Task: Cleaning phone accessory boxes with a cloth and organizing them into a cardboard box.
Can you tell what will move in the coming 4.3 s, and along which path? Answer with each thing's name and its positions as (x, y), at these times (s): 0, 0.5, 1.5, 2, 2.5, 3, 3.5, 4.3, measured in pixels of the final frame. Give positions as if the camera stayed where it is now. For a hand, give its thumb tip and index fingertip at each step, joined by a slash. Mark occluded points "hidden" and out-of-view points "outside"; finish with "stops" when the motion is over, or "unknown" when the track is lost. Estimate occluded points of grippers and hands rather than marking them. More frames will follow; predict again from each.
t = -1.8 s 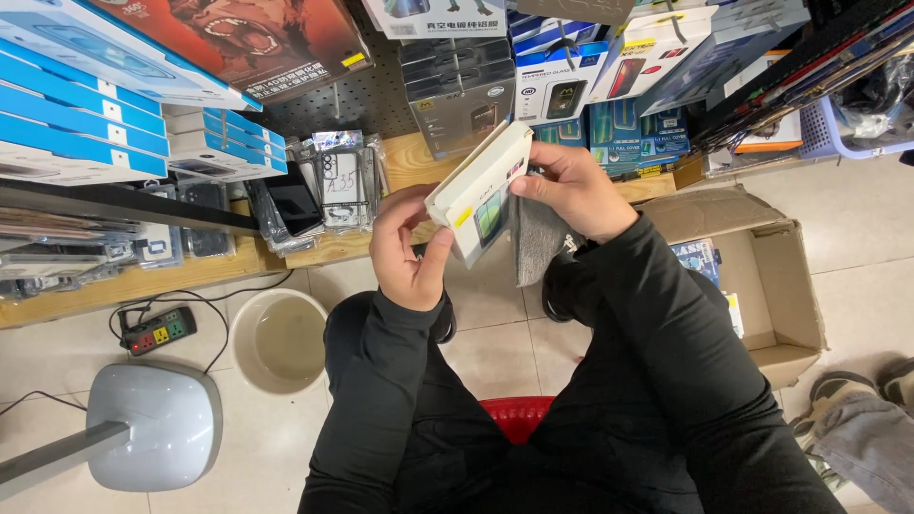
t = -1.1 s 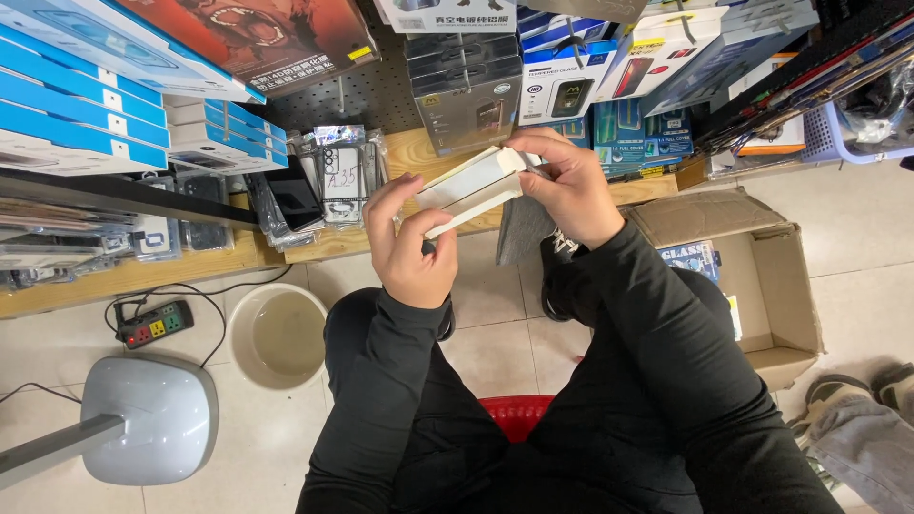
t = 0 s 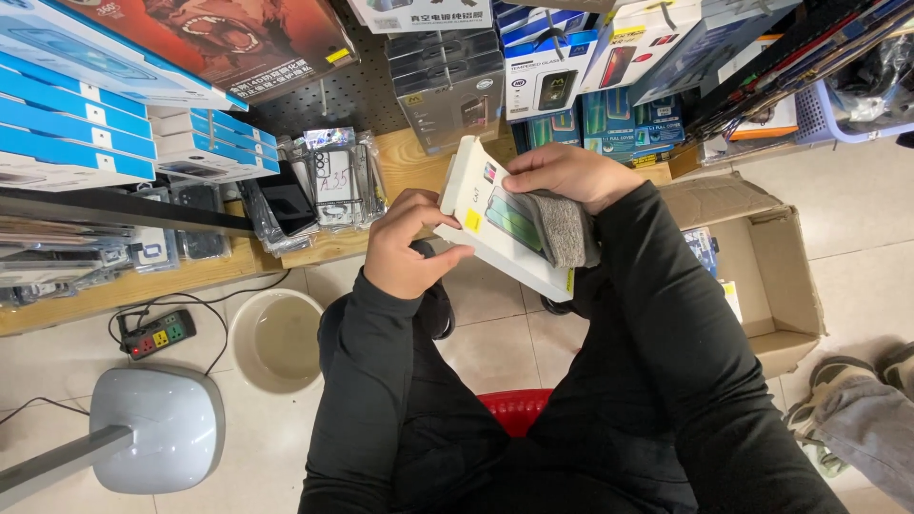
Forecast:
white screen protector box: (503, 223) (511, 257) (443, 175) (458, 165) (472, 169) (488, 178) (470, 185) (434, 185)
grey cleaning cloth: (561, 228) (550, 247) (536, 141) (466, 207) (476, 218) (480, 251) (534, 194) (529, 149)
left hand: (469, 243)/(455, 227) (496, 269)/(467, 245) (416, 190)/(409, 199) (434, 214)/(433, 224) (444, 217)/(450, 225) (454, 219)/(453, 248) (434, 200)/(434, 218) (395, 206)/(392, 228)
right hand: (502, 180)/(491, 183) (483, 215)/(469, 222) (555, 128)/(555, 102) (465, 258)/(442, 185) (471, 273)/(443, 197) (468, 290)/(438, 237) (547, 210)/(518, 188) (508, 157)/(509, 123)

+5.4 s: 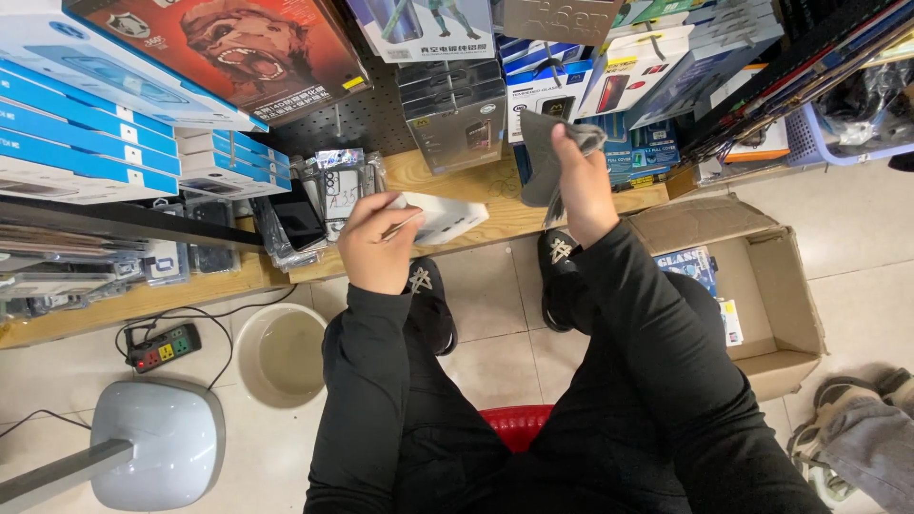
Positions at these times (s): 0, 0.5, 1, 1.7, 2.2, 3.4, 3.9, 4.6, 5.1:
white screen protector box: (440, 217) (483, 277) (486, 275) (457, 224) (452, 211) (469, 269) (474, 284) (485, 300) (477, 292)
grey cleaning cloth: (548, 160) (479, 177) (448, 111) stops
left hand: (420, 216)/(415, 211) (479, 275)/(485, 272) (481, 279)/(486, 281) (443, 216)/(442, 213) (422, 228)/(408, 208) (424, 256)/(442, 200) (436, 248)/(436, 215) (460, 285)/(457, 241) (444, 267)/(447, 246)
right hand: (556, 121)/(558, 123) (503, 139)/(483, 139) (467, 95)/(485, 96) (476, 228)/(478, 194) (492, 212)/(488, 195) (487, 208)/(483, 180) (472, 211)/(463, 194) (469, 219)/(451, 195) (467, 215)/(453, 195)

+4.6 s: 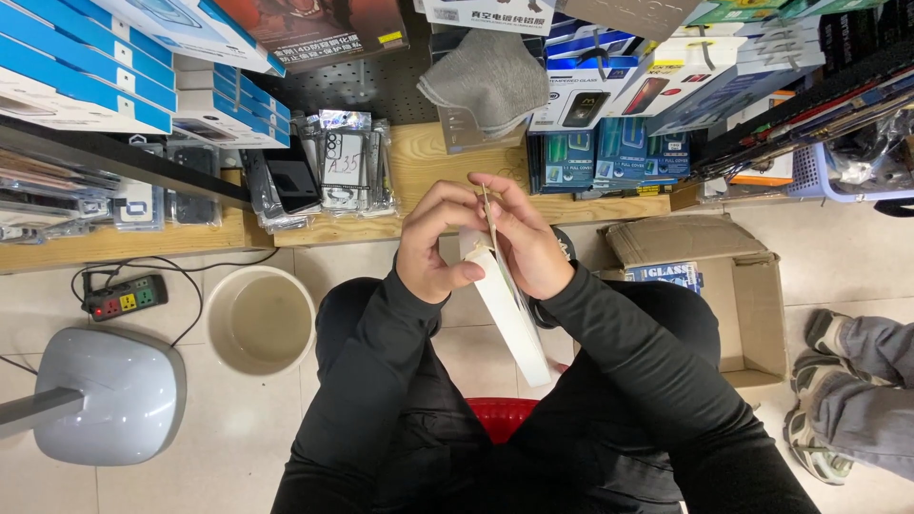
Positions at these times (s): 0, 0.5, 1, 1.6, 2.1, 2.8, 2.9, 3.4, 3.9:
white screen protector box: (503, 293) (498, 283) (496, 245) (494, 265) (499, 265) (499, 233) (495, 252) (492, 263) (487, 269)
left hand: (487, 275)/(484, 227) (474, 254)/(475, 232) (476, 213)/(463, 192) (475, 205)/(462, 198) (483, 202)/(474, 199) (518, 283)/(502, 164) (489, 297)/(510, 181) (469, 275)/(505, 180) (489, 262)/(514, 198)
right hand: (495, 206)/(476, 177) (495, 200)/(479, 177) (519, 193)/(524, 179) (505, 204)/(523, 210) (518, 185)/(535, 202) (517, 257)/(514, 208) (528, 251)/(522, 203) (517, 237)/(519, 199) (505, 264)/(501, 228)

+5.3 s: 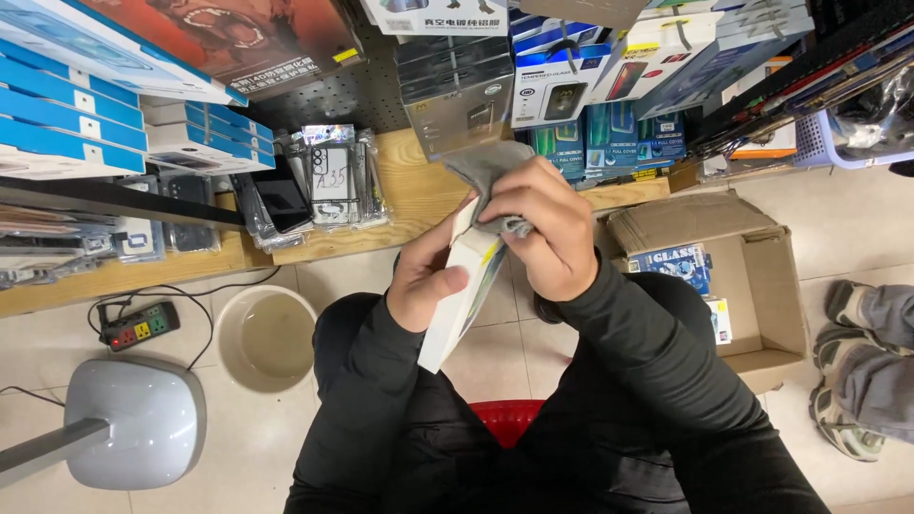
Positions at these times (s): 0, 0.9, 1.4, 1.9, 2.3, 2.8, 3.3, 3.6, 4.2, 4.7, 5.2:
white screen protector box: (463, 283) (425, 246) (425, 217) (415, 212) (430, 224) (470, 291) (348, 207) (446, 260) (438, 235) (419, 207) (486, 281)
grey cleaning cloth: (497, 174) (490, 201) (480, 214) (494, 171) (407, 263) (458, 202) (392, 306) (433, 236) (531, 160) (425, 256) (510, 166)
left hand: (467, 273)/(473, 198) (430, 213)/(395, 157) (391, 185)/(330, 154) (379, 183)/(390, 167) (368, 200)/(428, 183) (400, 197)/(457, 181) (282, 193)/(328, 143) (392, 218)/(428, 185) (381, 182)/(435, 166) (355, 177)/(415, 169) (477, 219)/(495, 181)
right hand: (512, 221)/(479, 219) (502, 175)/(480, 164) (455, 209)/(446, 189) (472, 242)/(457, 202) (416, 339)/(390, 268) (441, 286)/(439, 194) (398, 375)/(362, 322) (431, 300)/(412, 226) (512, 216)/(483, 165) (401, 332)/(385, 255) (508, 188)/(495, 122)

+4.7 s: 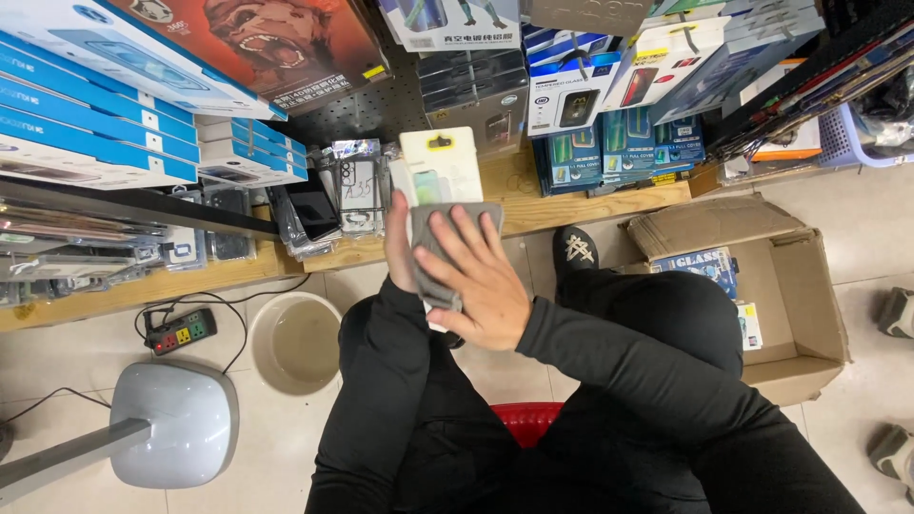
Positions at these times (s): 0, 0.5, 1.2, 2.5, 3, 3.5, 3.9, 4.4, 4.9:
white screen protector box: (443, 207) (506, 277) (389, 205) (411, 221) (484, 249) (402, 202) (391, 202) (491, 256) (427, 210)
grey cleaning cloth: (448, 250) (527, 164) (468, 247) (442, 267) (531, 164) (489, 199) (434, 270) (523, 156) (433, 280)
left hand: (385, 178)/(440, 172) (497, 217)/(515, 184) (345, 182)/(385, 162) (375, 181)/(375, 163) (473, 199)/(428, 161) (344, 178)/(365, 157) (338, 185)/(368, 157) (479, 208)/(499, 173) (392, 179)/(397, 158)
right hand: (425, 321)/(412, 249) (526, 184)/(514, 125) (505, 281)/(455, 230) (443, 304)/(424, 255) (536, 179)/(521, 138) (503, 218)/(474, 190) (427, 353)/(396, 297) (543, 163)/(517, 134) (446, 333)/(415, 289)

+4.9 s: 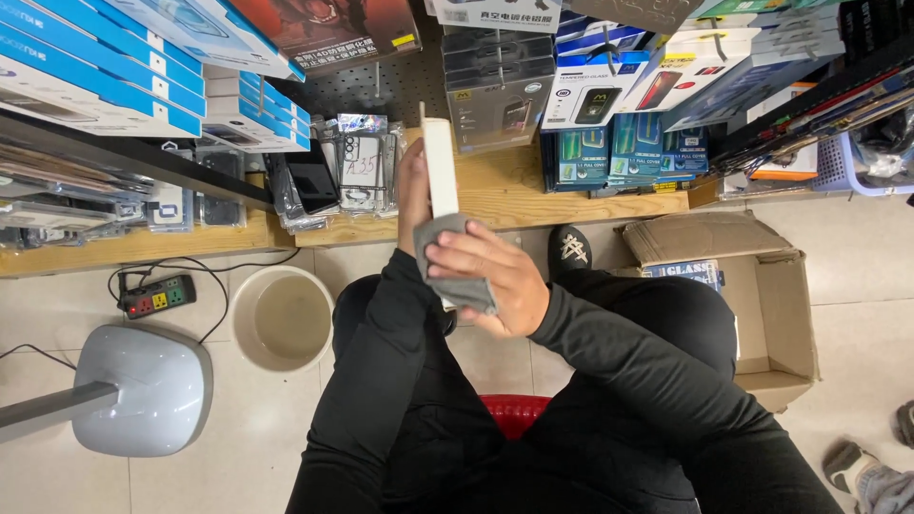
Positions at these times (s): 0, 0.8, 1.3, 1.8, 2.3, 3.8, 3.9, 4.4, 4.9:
white screen protector box: (443, 193) (456, 216) (760, 219) (730, 310) (708, 320) (681, 351) stops
grey cleaning cloth: (451, 263) (539, 299) (726, 374) (694, 368) (666, 379) (668, 397) (684, 399) (531, 376) (479, 381)
left hand: (410, 158)/(415, 137) (421, 185)/(490, 153) (509, 227)/(510, 200) (551, 336)/(546, 296) (565, 349)/(558, 312) (505, 327)/(505, 301) (503, 327)/(503, 305) (508, 374)/(500, 338) (470, 374)/(464, 358)
right hand: (462, 317)/(431, 270) (526, 258)/(516, 264) (757, 320)/(747, 304) (719, 339)/(714, 340) (692, 355)/(687, 356) (683, 393)/(689, 381) (691, 395)/(706, 371) (567, 421)/(592, 372) (540, 376)/(548, 322)

